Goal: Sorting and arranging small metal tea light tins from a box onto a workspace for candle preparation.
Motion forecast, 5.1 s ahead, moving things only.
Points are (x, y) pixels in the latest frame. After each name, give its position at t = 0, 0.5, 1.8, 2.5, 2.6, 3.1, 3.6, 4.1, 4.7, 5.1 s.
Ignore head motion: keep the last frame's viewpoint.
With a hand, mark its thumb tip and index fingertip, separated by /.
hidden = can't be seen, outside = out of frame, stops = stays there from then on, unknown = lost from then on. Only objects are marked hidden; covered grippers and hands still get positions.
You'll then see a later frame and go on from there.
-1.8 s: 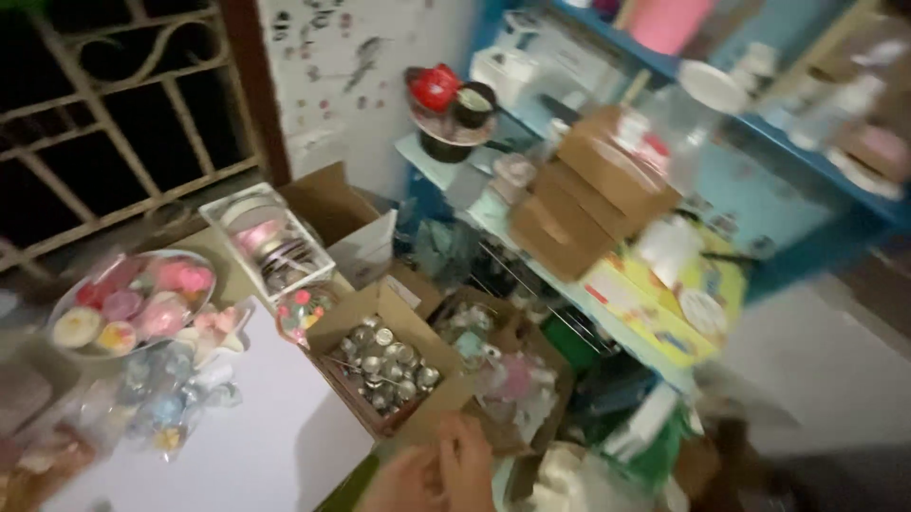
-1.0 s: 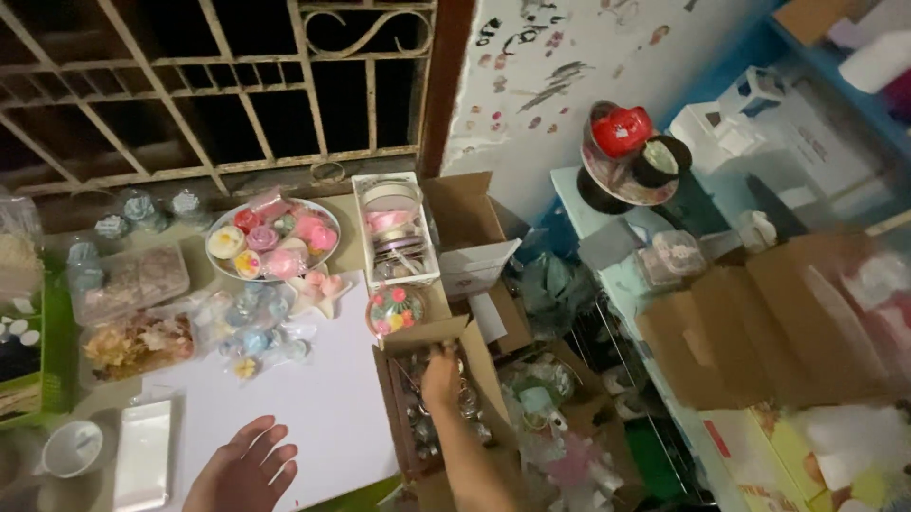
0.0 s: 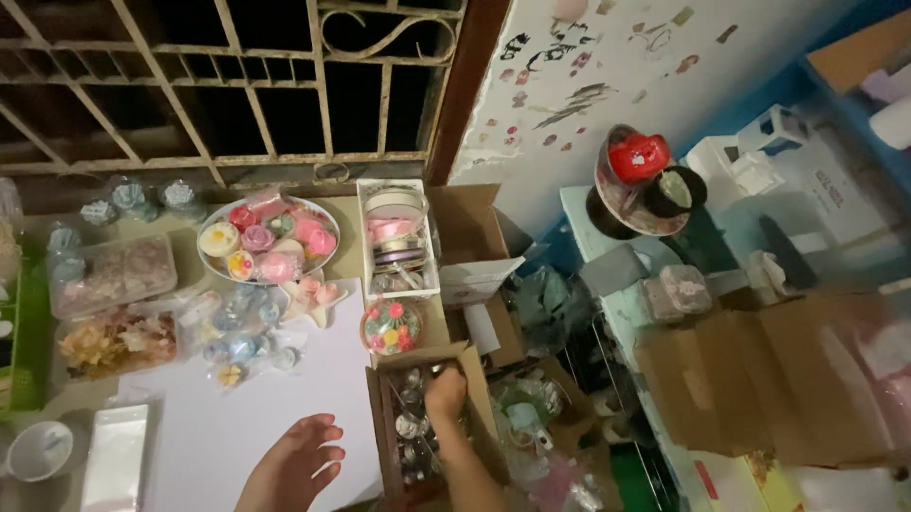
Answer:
metal tea light tin: hidden (422, 422) (402, 431) (402, 405) (392, 397) (365, 391) (368, 393) (377, 378) (367, 376) (350, 394)
metal tea light tin: hidden hidden hidden hidden hidden hidden hidden hidden (362, 422) (346, 439)
left hand: (305, 427)/(330, 421) (388, 403)/(421, 412) (389, 403)/(417, 424) (381, 389)/(423, 391) (373, 383)/(413, 382) (345, 381)/(383, 375) (349, 385)/(386, 380) (356, 375)/(391, 364) (342, 372)/(379, 359) (327, 387)/(367, 373)
right hand: (427, 374)/(442, 371) (414, 445)/(428, 402) (409, 420)/(406, 406) (442, 499)/(438, 468) outside/(418, 469) (429, 451)/(419, 430) (449, 378)/(451, 387) (425, 414)/(424, 403) (487, 384)/(487, 366) (455, 370)/(457, 380)

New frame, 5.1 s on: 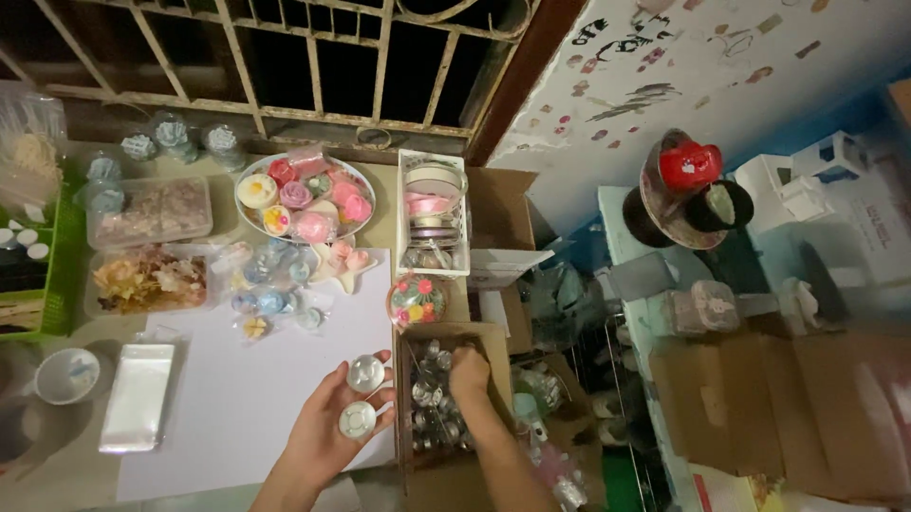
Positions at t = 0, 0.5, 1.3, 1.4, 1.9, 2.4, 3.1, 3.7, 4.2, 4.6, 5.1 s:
metal tea light tin: (366, 374) (362, 374) (398, 378) (406, 384) (424, 393) (417, 392) (329, 392) (285, 393) (273, 389) stops
metal tea light tin: (357, 420) (356, 421) (389, 418) (395, 418) (406, 423) (403, 419) hidden hidden (278, 407) stops
metal tea light tin: hidden hidden (448, 401) (445, 405) (444, 411) (437, 410) (327, 404) (312, 404) stops
metal tea light tin: hidden hidden hidden hidden hidden hidden hidden hidden (477, 383) (485, 417) (422, 383)
left hand: (345, 364)/(385, 355) (343, 367)/(385, 358) (378, 364)/(415, 355) (385, 367)/(422, 358) (407, 376)/(441, 363) (406, 380)/(435, 365) (315, 399)/(321, 385) (287, 397)/(281, 382) (400, 395)/(386, 389) (391, 411)/(384, 405) (406, 386)/(408, 377)
right hand: (458, 355)/(459, 364) (455, 360)/(458, 368) (448, 415)/(450, 408) (450, 421)/(450, 412) (434, 429)/(458, 376) (429, 418)/(445, 379) (514, 379)/(517, 353) (484, 397)/(486, 391) (473, 397)/(473, 365) (477, 444)/(483, 388) (468, 422)/(467, 355)

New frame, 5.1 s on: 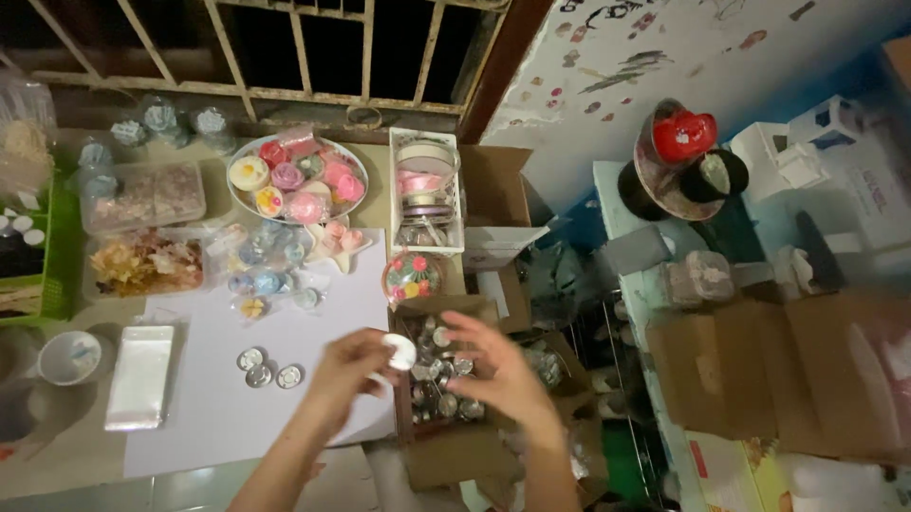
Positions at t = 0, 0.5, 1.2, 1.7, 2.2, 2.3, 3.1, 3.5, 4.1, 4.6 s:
metal tea light tin: (399, 351) (281, 363) (284, 368) stops
metal tea light tin: hidden hidden hidden (434, 375) (427, 375) (428, 378) (303, 354) stops
metal tea light tin: hidden hidden hidden hidden hidden hidden hidden hidden (447, 371) (315, 355)
left hand: (389, 359)/(392, 350) (283, 367)/(266, 351) (321, 356)/(313, 334) (413, 379)/(428, 354) (404, 357)/(438, 350) (405, 357)/(439, 351) (302, 361)/(308, 349) (302, 353)/(297, 338) (436, 383)/(439, 352) (317, 363)/(317, 355)
right hand: (449, 390)/(447, 325) (463, 389)/(450, 370) (442, 392)/(440, 382) (447, 379)/(449, 377) (453, 388)/(453, 370) (449, 386)/(448, 367) (473, 386)/(467, 375) (449, 400)/(449, 391) (457, 370)/(465, 365) (464, 402)/(454, 397)

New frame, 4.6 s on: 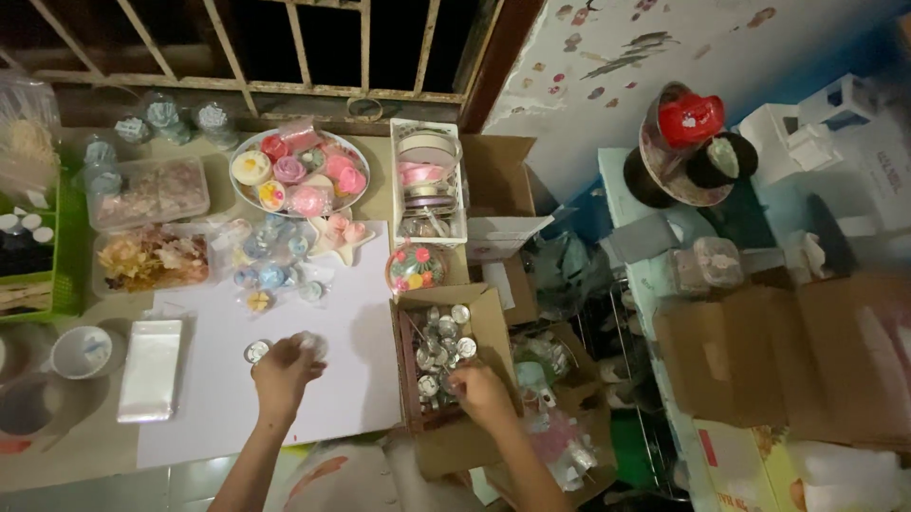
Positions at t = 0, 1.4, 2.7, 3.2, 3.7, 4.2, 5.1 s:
metal tea light tin: (309, 346) hidden (321, 407) stops
metal tea light tin: hidden (353, 352) (334, 383) stops
metal tea light tin: hidden hidden hidden (432, 373) (354, 344) (324, 369) (324, 369)
left hand: (312, 354)/(312, 346) (345, 352)/(354, 339) (308, 382)/(309, 361) (417, 385)/(430, 352) (353, 352)/(357, 335) (293, 388)/(286, 379) (321, 352)/(328, 341)
right hand: (461, 391)/(450, 386) (463, 381)/(452, 370) (437, 384)/(433, 375) (446, 387)/(441, 366) (460, 370)/(456, 336) (425, 384)/(425, 387) (433, 394)/(439, 388)

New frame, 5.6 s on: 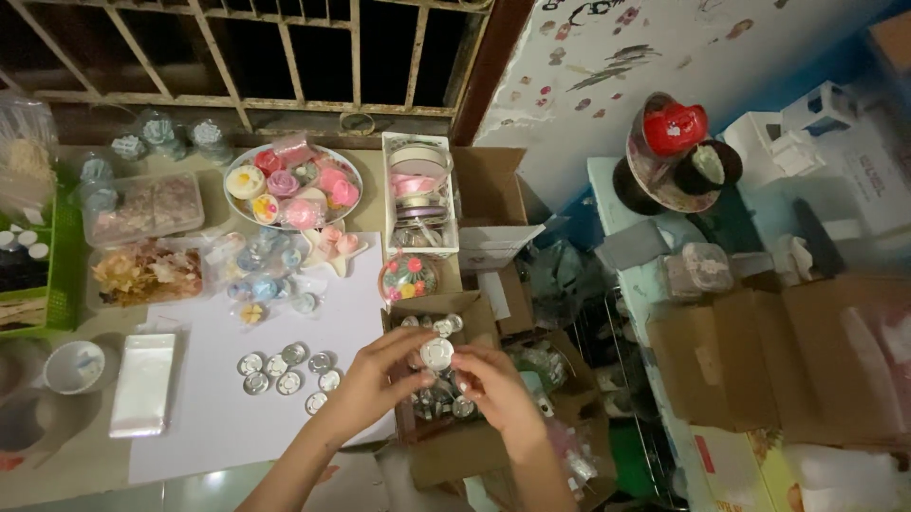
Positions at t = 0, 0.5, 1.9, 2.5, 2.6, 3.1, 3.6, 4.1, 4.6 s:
metal tea light tin: (437, 354) (427, 359) (428, 370) (426, 368) (421, 361) (301, 381) hidden hidden hidden
left hand: (426, 380)/(434, 333) (407, 346)/(441, 340) (414, 342)/(438, 361) (409, 337)/(437, 361) (402, 337)/(433, 350) (301, 385)/(303, 370) (306, 358)/(297, 337) (338, 339)/(333, 316) (365, 342)/(364, 319)
right hand: (460, 362)/(454, 356) (447, 377)/(438, 367) (437, 366)/(434, 348) (449, 368)/(443, 347) (462, 359)/(457, 336) (465, 405)/(453, 392) (437, 375)/(438, 377) (443, 374)/(443, 380) (438, 378)/(446, 353)

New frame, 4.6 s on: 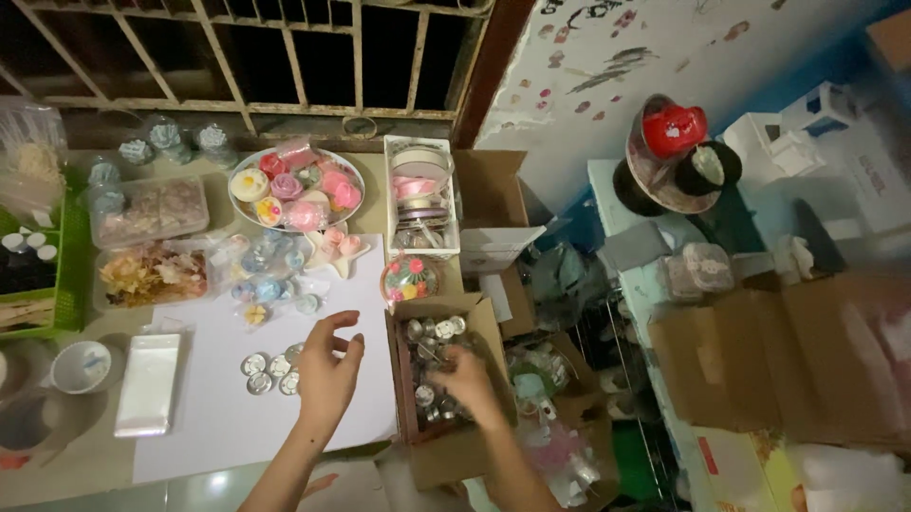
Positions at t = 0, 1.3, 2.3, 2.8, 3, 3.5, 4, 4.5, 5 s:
metal tea light tin: hidden (478, 353) (449, 353) (279, 360) stops
metal tea light tin: hidden hidden hidden hidden hidden hidden hidden (458, 350) (437, 362)
left hand: (358, 342)/(357, 319) (450, 357)/(463, 347) (436, 355)/(442, 349) (276, 350)/(273, 359) (271, 365)/(270, 366) (306, 336)/(310, 330) (358, 336)/(367, 326) (425, 348)/(435, 338) (421, 329)/(458, 336)
right hand: (435, 378)/(443, 353) (483, 371)/(482, 336) (452, 375)/(456, 335) (464, 400)/(453, 390) (455, 401)/(457, 400) (456, 395)/(463, 399) (445, 402)/(446, 403) (459, 371)/(466, 340) (481, 366)/(487, 347)

